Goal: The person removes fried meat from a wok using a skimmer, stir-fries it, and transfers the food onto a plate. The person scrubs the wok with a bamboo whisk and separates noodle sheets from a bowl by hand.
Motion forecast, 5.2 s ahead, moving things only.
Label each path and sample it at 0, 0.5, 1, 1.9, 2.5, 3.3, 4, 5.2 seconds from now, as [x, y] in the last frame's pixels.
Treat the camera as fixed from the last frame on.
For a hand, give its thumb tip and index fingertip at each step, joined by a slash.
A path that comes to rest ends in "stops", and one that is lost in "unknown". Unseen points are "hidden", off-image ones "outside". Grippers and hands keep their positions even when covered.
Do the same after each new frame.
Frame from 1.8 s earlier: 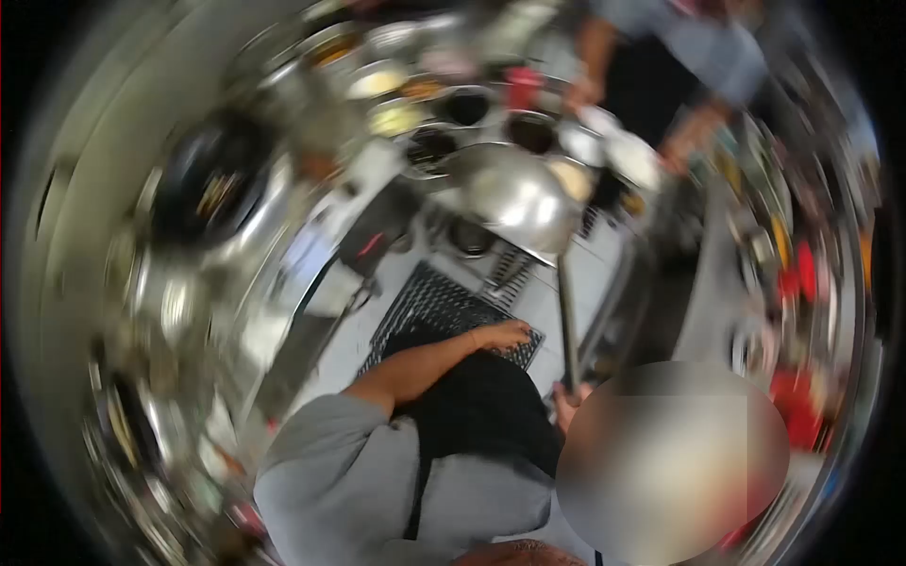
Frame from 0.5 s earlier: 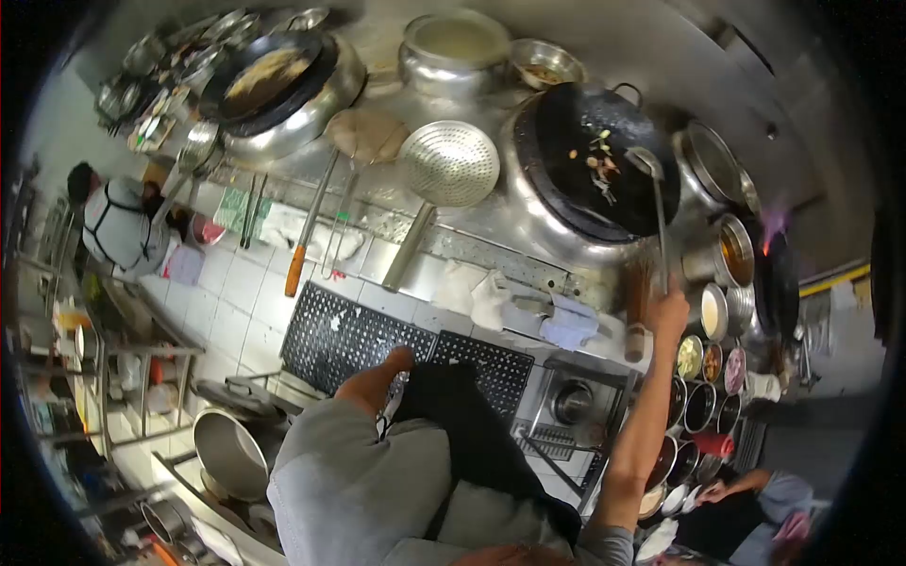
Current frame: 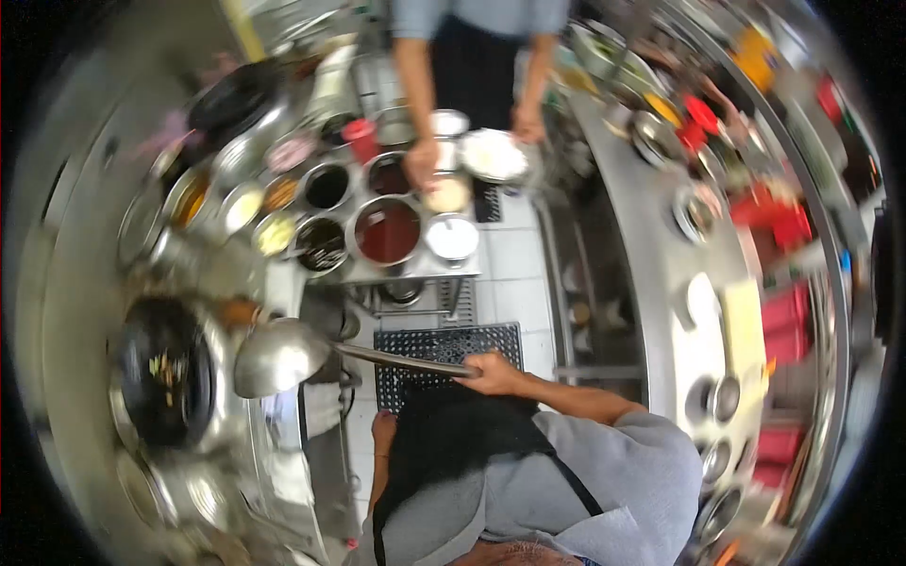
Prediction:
long steel wok ladle with dark wooden handle: [351, 351] [618, 221] [615, 184] [593, 140] [595, 123] [620, 83] [619, 72] [619, 74]
left hand: [393, 414]/[391, 414] [606, 313]/[607, 292] [580, 239]/[574, 240] [583, 183]/[582, 182] [592, 156]/[592, 156] [621, 91]/[621, 95] [634, 72]/[637, 79] [632, 71]/[634, 78]
right hand: [455, 379]/[473, 374] [561, 325]/[560, 331] [573, 284]/[572, 283] [616, 92]/[618, 96] [659, 80]/[659, 79] [663, 99]/[658, 103] [669, 68]/[667, 61] [658, 69]/[658, 73]

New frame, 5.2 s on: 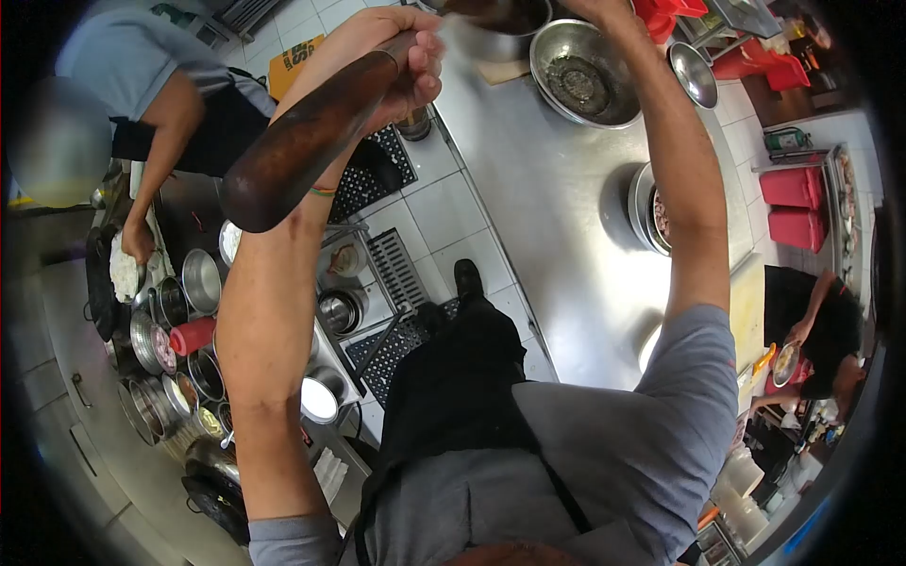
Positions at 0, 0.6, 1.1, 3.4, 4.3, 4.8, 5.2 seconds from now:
long steel wok ladle with dark wooden handle: [396, 54] [372, 61] [376, 61] [405, 42] [347, 233] [285, 451] [262, 526]
small sauce ladle: hidden [481, 10] [518, 10] hidden hidden hidden hidden
left hand: [435, 18]/[449, 35] [411, 23]/[429, 42] [409, 31]/[422, 49] [457, 14]/[471, 34] [335, 264]/[364, 261] [287, 501]/[300, 497] [266, 535]/[275, 535]
right hand: outside outside outside outside [533, 51]/[544, 31] [390, 399]/[384, 386] outside

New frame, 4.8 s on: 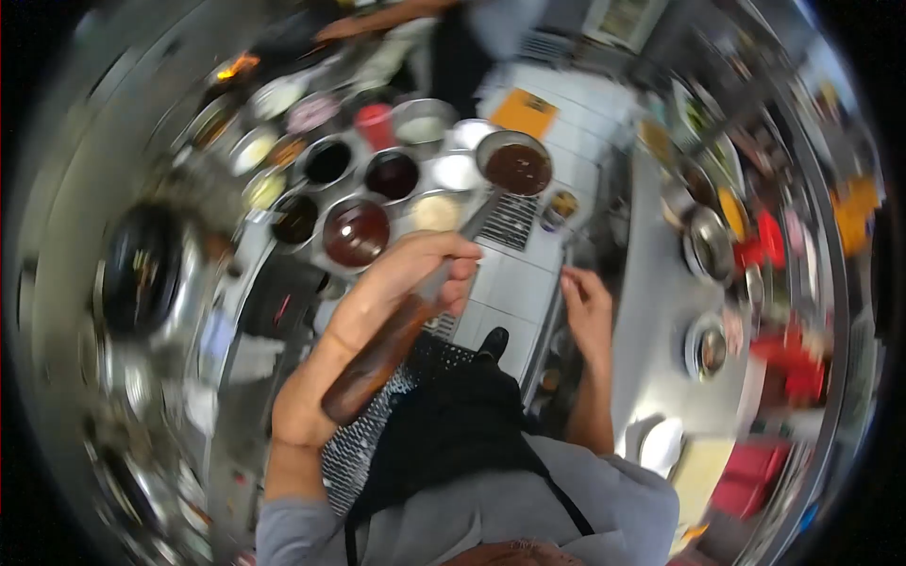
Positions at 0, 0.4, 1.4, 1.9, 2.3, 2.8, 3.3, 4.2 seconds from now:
long steel wok ladle with dark wooden handle: [470, 229] [228, 279] [147, 267] [147, 255] [157, 251] stops
left hand: [463, 243]/[476, 256] [225, 293]/[237, 306] [332, 498]/[334, 493] [331, 493]/[331, 494] [315, 512]/[319, 514] unknown
right hand: [566, 283]/[565, 274] [212, 376]/[204, 389] [155, 289]/[156, 288] [152, 299]/[148, 288] [164, 377]/[163, 372] [200, 483]/[201, 476] [182, 475]/[186, 471] [161, 454]/[165, 445]

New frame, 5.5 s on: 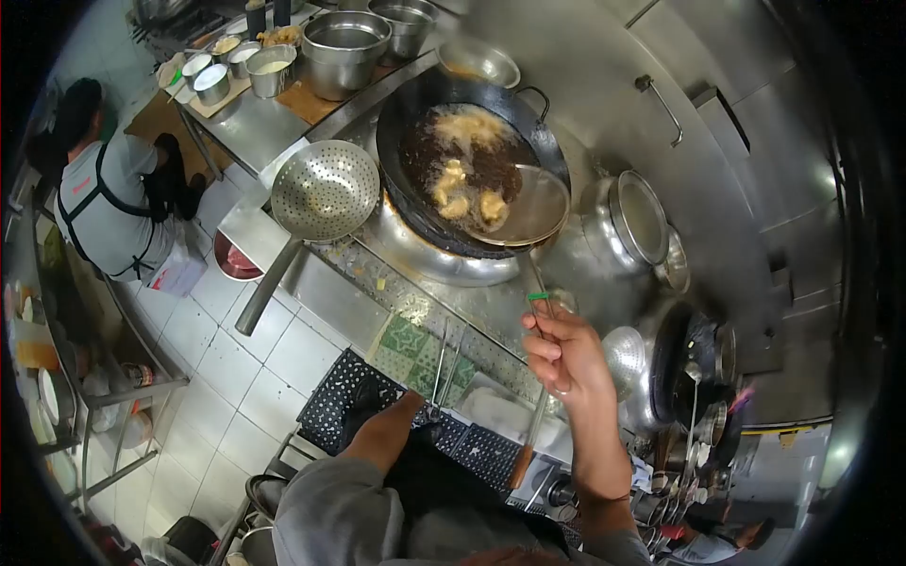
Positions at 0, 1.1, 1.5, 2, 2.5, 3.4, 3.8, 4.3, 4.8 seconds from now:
fine mesh skimmer with green band: [527, 215] [482, 149] [471, 151] [438, 157] [377, 159] [564, 166] [488, 168] [460, 154] [547, 203]
perforated steel strainer with metal handle: [323, 195] [323, 195] [318, 199] [312, 187] [301, 184] [318, 194] stops
left hand: [427, 404]/[427, 399] [269, 334]/[279, 332] [289, 288]/[309, 292] [320, 313]/[318, 315] [313, 315]/[309, 324] [280, 314]/[310, 315] [310, 429]/[308, 432] [316, 419]/[317, 424] [321, 433]/[323, 437]
right hand: [543, 314]/[536, 304] [513, 255]/[506, 236] [513, 290]/[504, 271] [485, 328]/[476, 303] [419, 336]/[416, 306] [550, 276]/[557, 253] [518, 267]/[510, 252] [511, 294]/[501, 270] [558, 307]/[554, 294]

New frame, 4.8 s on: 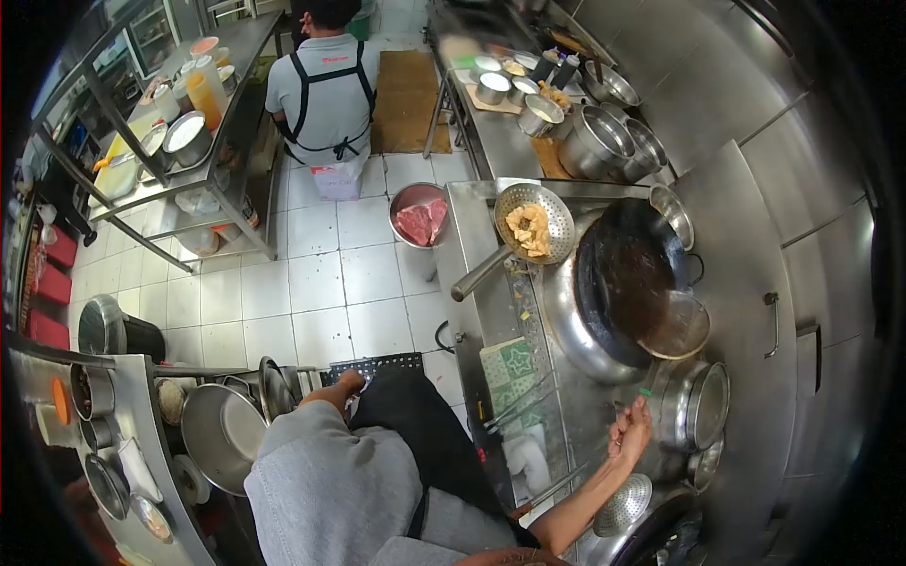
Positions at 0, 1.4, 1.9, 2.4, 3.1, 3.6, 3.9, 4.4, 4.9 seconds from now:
fine mesh skimmer with green band: [671, 331] [657, 297] [664, 271] [670, 326] [680, 325] [723, 477] [729, 462] [658, 314] [640, 307]
left hand: [361, 385]/[358, 389] [369, 379]/[364, 382] [351, 379]/[347, 376] [388, 346]/[393, 341] [321, 393]/[326, 395] [351, 430]/[351, 434] [346, 436]/[346, 440] [469, 270]/[484, 285] [497, 287]/[494, 287]
right hand: [639, 401]/[640, 393] [641, 360]/[635, 356] [648, 359]/[646, 347] [644, 409]/[644, 399] [652, 443]/[652, 426] [701, 489]/[704, 488] [685, 489]/[691, 487] [617, 433]/[631, 426] [607, 464]/[617, 459]

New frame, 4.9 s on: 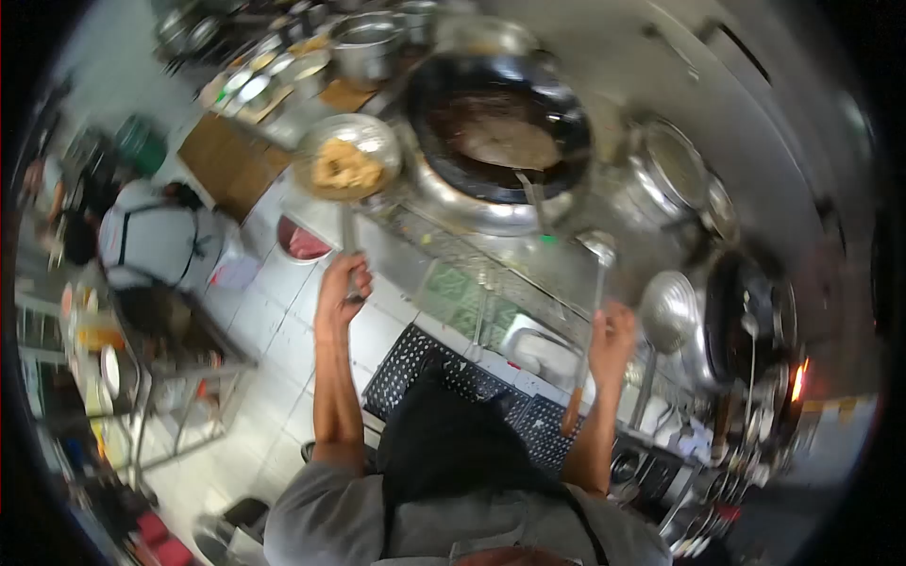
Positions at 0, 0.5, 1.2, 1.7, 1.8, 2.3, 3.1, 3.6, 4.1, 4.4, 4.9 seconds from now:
perforated steel strainer with metal handle: [347, 161] [633, 167] [765, 283] [566, 32] [388, 45] [366, 179] [390, 175] stops
left hand: [357, 257]/[355, 259] [612, 351]/[613, 333] [732, 358]/[727, 343] [615, 254]/[593, 230] [506, 228]/[483, 217] [362, 242]/[373, 249] [532, 456]/[525, 453] [650, 455]/[639, 460] [672, 414]/[678, 415] [669, 439]/[666, 444] [755, 404]/[754, 402]
right hand: [600, 315]/[607, 301] [649, 431]/[656, 419] [644, 489]/[646, 481] [595, 456]/[593, 447] [587, 454]/[586, 444] [563, 466]/[562, 458] [610, 532]/[611, 527] [660, 515]/[662, 509] [745, 460]/[746, 453] [748, 422]/[754, 414] [748, 399]/[748, 387]

